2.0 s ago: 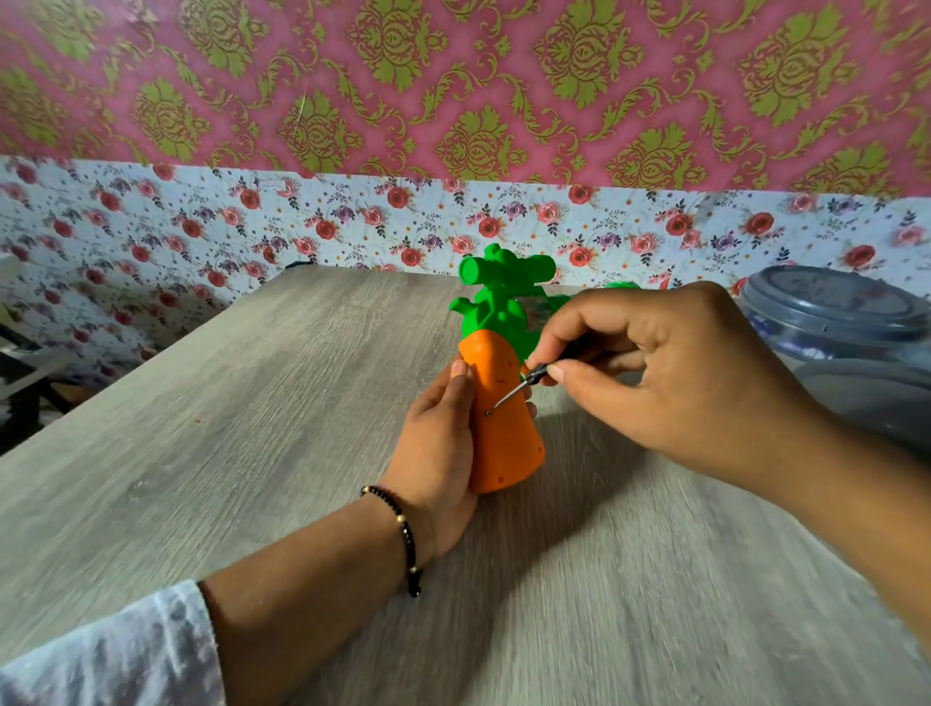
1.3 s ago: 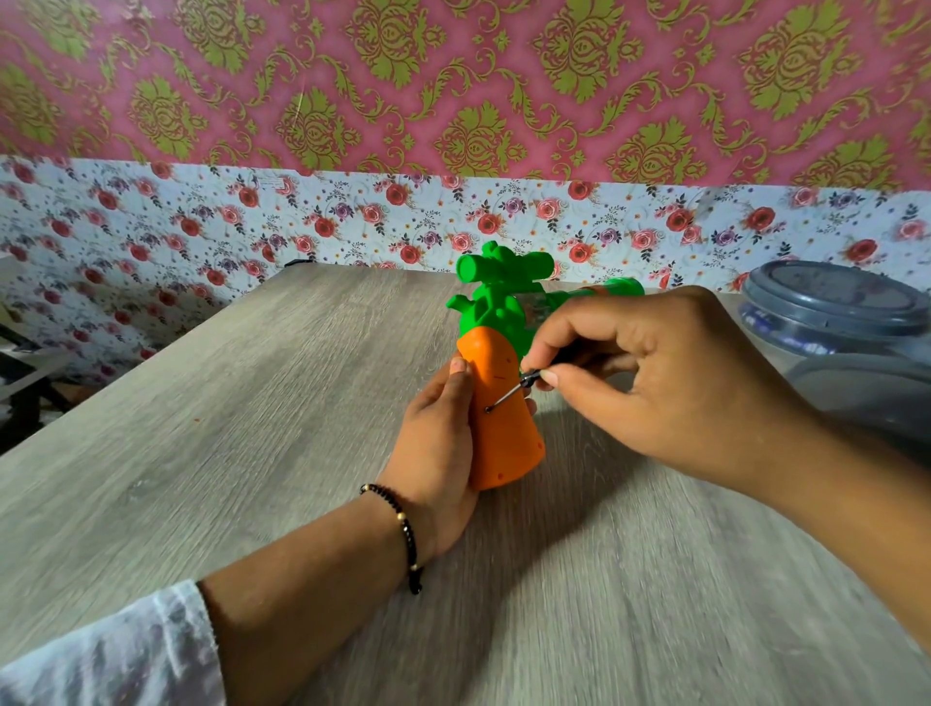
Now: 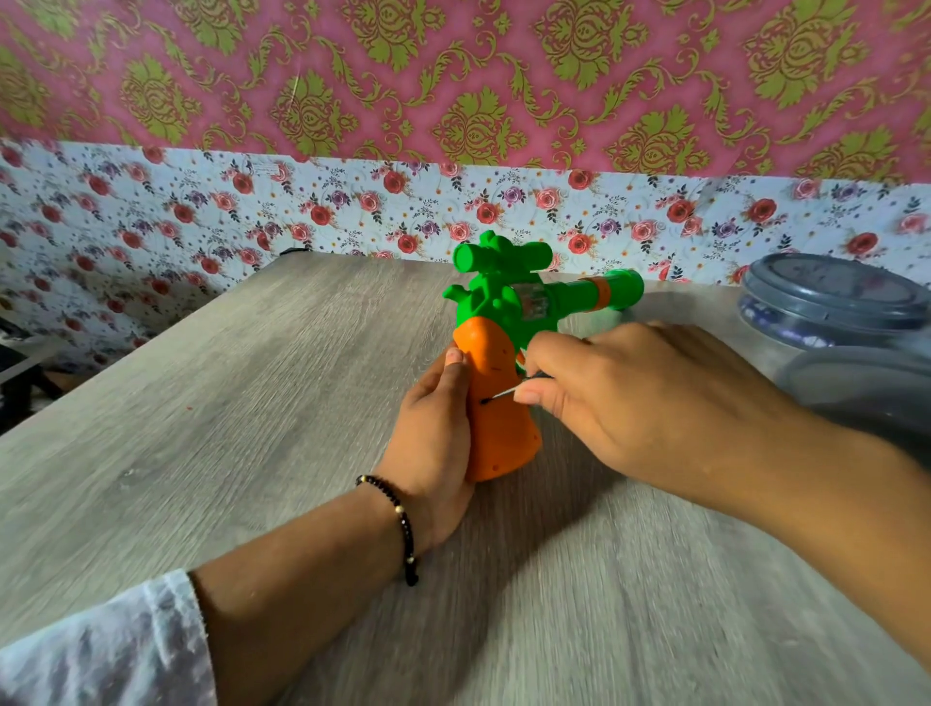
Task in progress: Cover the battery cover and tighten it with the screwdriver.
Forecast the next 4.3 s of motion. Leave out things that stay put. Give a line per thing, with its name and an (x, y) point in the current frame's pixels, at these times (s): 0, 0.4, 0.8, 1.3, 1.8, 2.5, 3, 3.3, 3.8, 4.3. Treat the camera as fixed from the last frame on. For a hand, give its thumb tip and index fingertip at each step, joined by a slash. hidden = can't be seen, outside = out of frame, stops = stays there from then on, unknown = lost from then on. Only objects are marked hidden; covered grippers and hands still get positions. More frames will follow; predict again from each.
small black screwdriver: (511, 390) (525, 387) (536, 381) (532, 381) (525, 386) (525, 396) (500, 403) (524, 388) (522, 386) (529, 386)
right hand: (513, 385)/(553, 383) (513, 401)/(535, 389) (513, 392)/(528, 360) (506, 390)/(526, 367) (519, 403)/(525, 379) (534, 393)/(530, 368) (501, 403)/(553, 387) (518, 382)/(518, 360) (515, 381)/(541, 376) (501, 400)/(513, 371)

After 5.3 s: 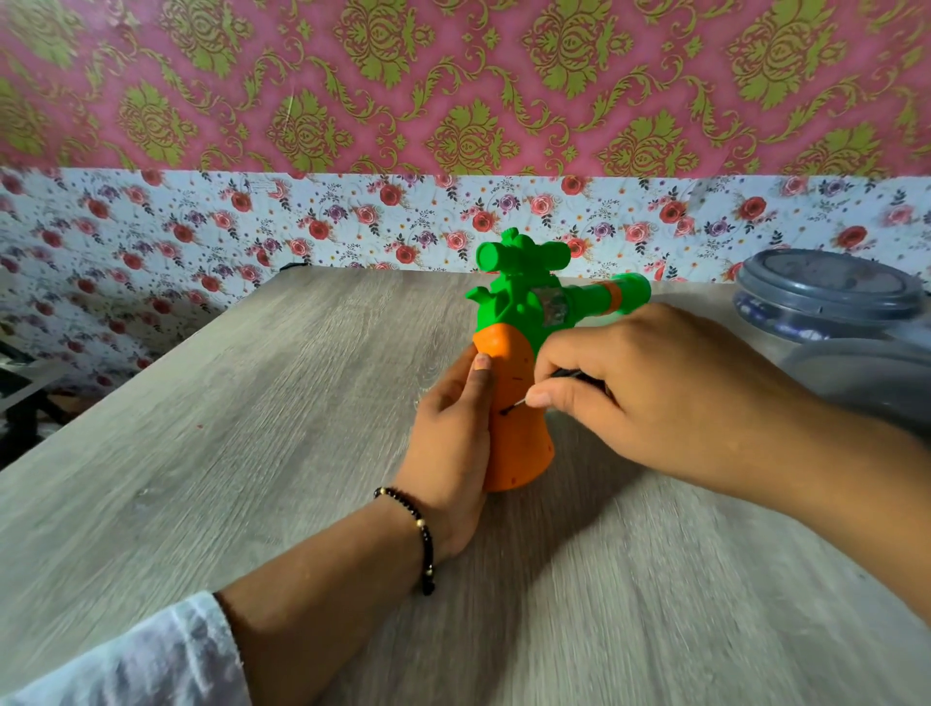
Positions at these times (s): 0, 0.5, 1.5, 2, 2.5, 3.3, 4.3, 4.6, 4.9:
small black screwdriver: (560, 376) (553, 381) (553, 408) (550, 404) (504, 420) (514, 426) (506, 425) (508, 425) (516, 424)
right hand: (517, 380)/(543, 394) (517, 396)/(531, 394) (516, 409)/(540, 429) (523, 413)/(520, 398) (548, 400)/(540, 415) (535, 428)/(518, 430) (547, 432)/(540, 438) (538, 452)/(555, 463) (530, 418)/(546, 455)

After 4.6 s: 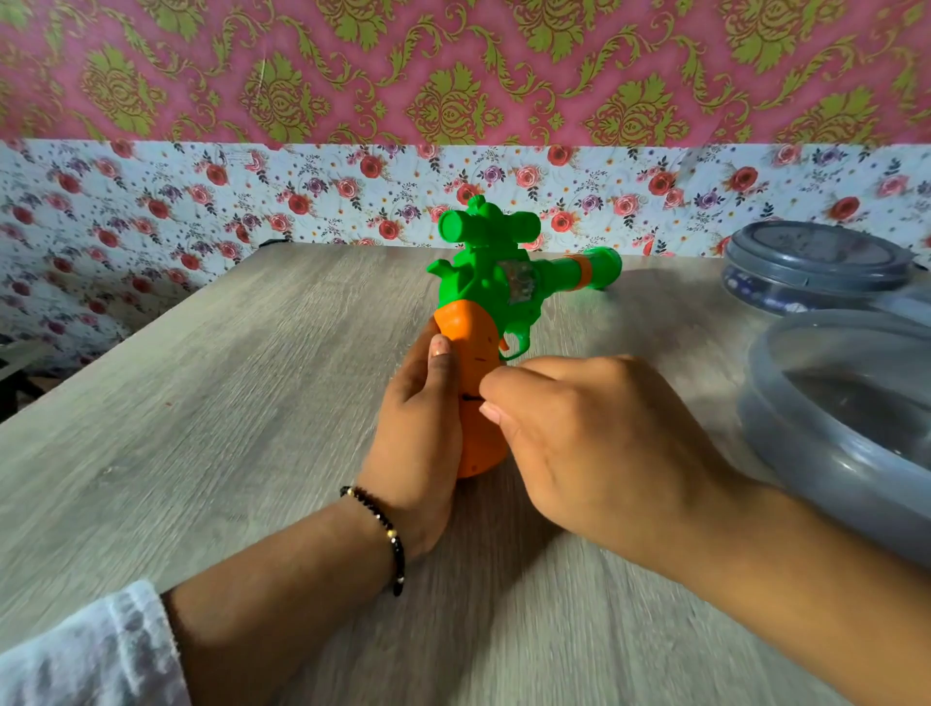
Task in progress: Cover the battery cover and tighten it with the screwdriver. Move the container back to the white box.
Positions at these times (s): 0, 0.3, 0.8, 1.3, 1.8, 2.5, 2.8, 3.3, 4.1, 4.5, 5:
green and orange toy gun: (498, 300) (499, 299) (494, 299) (484, 300) (455, 321) stops
small black screwdriver: (474, 397) (481, 396) (589, 334) (546, 383) (512, 406) (646, 391) (649, 437) (628, 442) (654, 379) outside outside
large translucent container: (852, 416) (852, 416) (852, 416) (852, 416) (852, 416) (852, 416) (852, 416) (852, 416) (852, 416) (852, 416) outside
large gray round lid: (905, 306) (905, 306) (905, 306) (905, 306) (905, 306) (905, 306) (905, 306) (905, 306) (905, 306) outside outside
left hand: (448, 332)/(483, 309) (451, 332)/(483, 300) (436, 332)/(474, 317) (422, 321)/(462, 337) (456, 354)/(418, 372) (580, 420)/(551, 331) (628, 487)/(601, 364) (623, 493)/(604, 382) (607, 486)/(580, 411) (831, 378)/(711, 372) (815, 420)/(766, 431)
right hand: (506, 425)/(521, 436) (496, 390)/(512, 428) (563, 325)/(543, 336) (515, 375)/(493, 362) (482, 407)/(458, 374) (601, 391)/(615, 397) (630, 437)/(626, 430) (623, 447)/(635, 444) (694, 381)/(665, 384) outside outside

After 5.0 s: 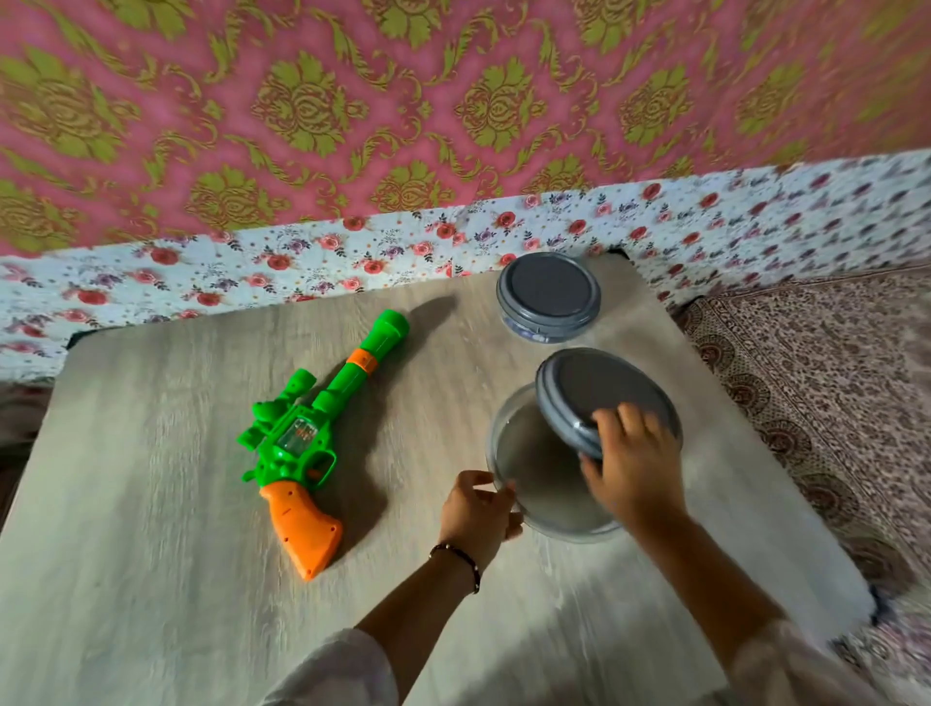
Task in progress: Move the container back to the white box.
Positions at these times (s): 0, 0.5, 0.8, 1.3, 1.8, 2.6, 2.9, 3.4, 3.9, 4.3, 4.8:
small black screwdriver: (576, 442) (532, 499) (525, 508) hidden hidden hidden hidden (561, 394) (287, 524) (220, 518) (84, 565)
large translucent container: (553, 469) (566, 462) (566, 465) (562, 473) (568, 474) (522, 429) (490, 427) (332, 451) outside outside outside
large gray round lid: (607, 403) (577, 449) (571, 457) (563, 465) (566, 468) (516, 426) (483, 425) (335, 444) outside outside outside
small gray lidded container: (548, 296) (548, 296) (548, 296) (548, 296) (548, 296) (548, 296) (545, 298) (497, 358) (261, 444) (196, 455) (77, 498)
left hand: (513, 483)/(498, 482) (503, 490)/(499, 493) (483, 472)/(501, 488) (513, 471)/(496, 480) (525, 426)/(507, 449) (448, 395)/(457, 400) (412, 392)/(421, 393) (225, 427)/(256, 426) outside outside outside
right hand: (593, 463)/(609, 430) (520, 505)/(541, 482) (510, 528)/(519, 492) (586, 416)/(577, 380) (582, 381)/(592, 410) (586, 299)/(578, 335) (564, 302)/(565, 323) (518, 375)/(530, 399) (251, 484)/(252, 534) (183, 490)/(186, 521) (47, 542)/(44, 583)

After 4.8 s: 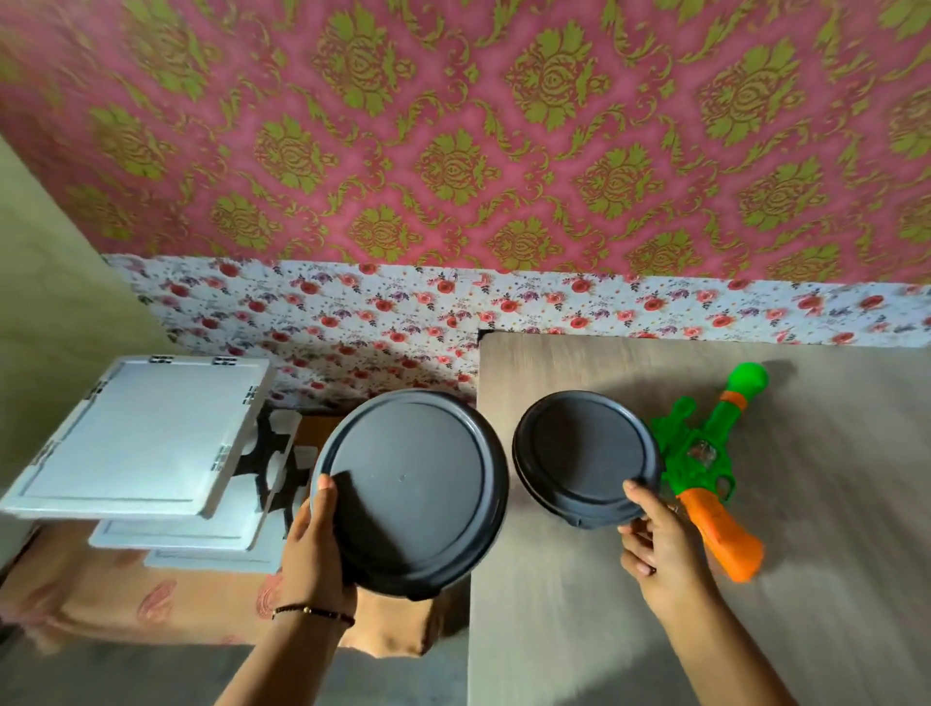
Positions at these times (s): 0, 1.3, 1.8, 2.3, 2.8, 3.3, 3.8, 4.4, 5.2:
small black screwdriver: (676, 509) hidden hidden hidden (24, 652) (212, 568) (238, 529) (205, 563) (81, 446)
large translucent container: (410, 498) outside outside outside outside (125, 571) (155, 544) (157, 535) hidden
large gray round lid: (409, 489) outside outside outside outside (129, 563) (156, 541) (158, 531) hidden
small gray lidded container: (586, 457) (182, 425) (162, 414) (154, 416) stops
left hand: (327, 474)/(347, 472) outside outside outside outside (87, 558)/(90, 575) (119, 540)/(122, 523) (60, 562)/(69, 539) (14, 575)/(12, 499)
right hand: (626, 484)/(639, 513) (180, 451)/(188, 455) (151, 440)/(156, 453) (67, 493)/(79, 511) outside (204, 557)/(190, 555) (226, 525)/(219, 516) (207, 559)/(187, 565) (74, 451)/(85, 445)

